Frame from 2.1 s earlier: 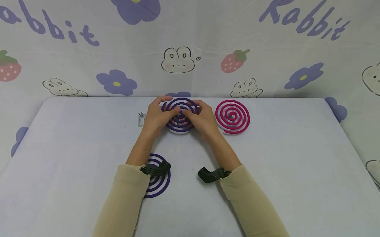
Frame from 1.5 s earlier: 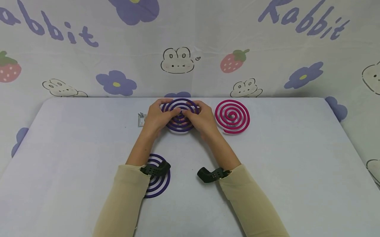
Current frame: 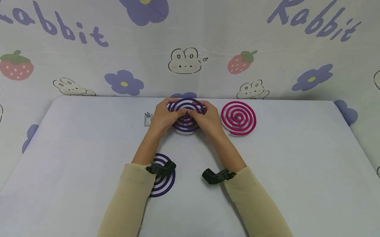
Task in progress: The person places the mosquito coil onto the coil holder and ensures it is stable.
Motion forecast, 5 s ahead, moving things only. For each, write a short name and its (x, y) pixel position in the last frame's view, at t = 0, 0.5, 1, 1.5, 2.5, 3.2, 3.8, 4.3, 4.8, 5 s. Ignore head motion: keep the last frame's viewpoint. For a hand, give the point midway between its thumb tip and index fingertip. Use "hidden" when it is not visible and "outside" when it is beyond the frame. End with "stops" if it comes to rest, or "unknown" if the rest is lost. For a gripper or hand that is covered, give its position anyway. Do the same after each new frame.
left hand: (186, 107) (187, 108) (186, 108) (185, 106) (185, 102) (164, 134) (155, 159) (157, 171) stops
right hand: (195, 108) (195, 109) (195, 109) (198, 107) (200, 101) (186, 121) (171, 152) (168, 166) (169, 169) (169, 169)

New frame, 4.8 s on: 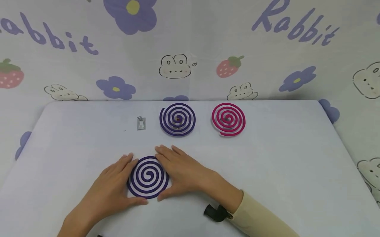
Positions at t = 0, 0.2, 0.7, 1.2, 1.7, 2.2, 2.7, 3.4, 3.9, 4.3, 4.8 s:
purple mosquito coil: (148, 177) (148, 177) (148, 177) (148, 176) (146, 171) (138, 149) (135, 126) (135, 120) (129, 120) (132, 115) (134, 115)
left hand: (150, 174) (151, 173) (151, 173) (150, 173) (147, 169) (143, 151) (140, 129) (140, 122) (135, 122) (136, 117) (132, 109)
right hand: (163, 171) (162, 171) (160, 170) (161, 168) (158, 164) (154, 146) (151, 117) (150, 109) (145, 110) (146, 107) (147, 105)

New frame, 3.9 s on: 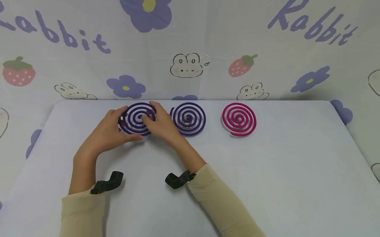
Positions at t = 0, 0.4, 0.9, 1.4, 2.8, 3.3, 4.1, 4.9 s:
left hand: (145, 121) (146, 117) (141, 109) (144, 111) (142, 112) (141, 112) stops

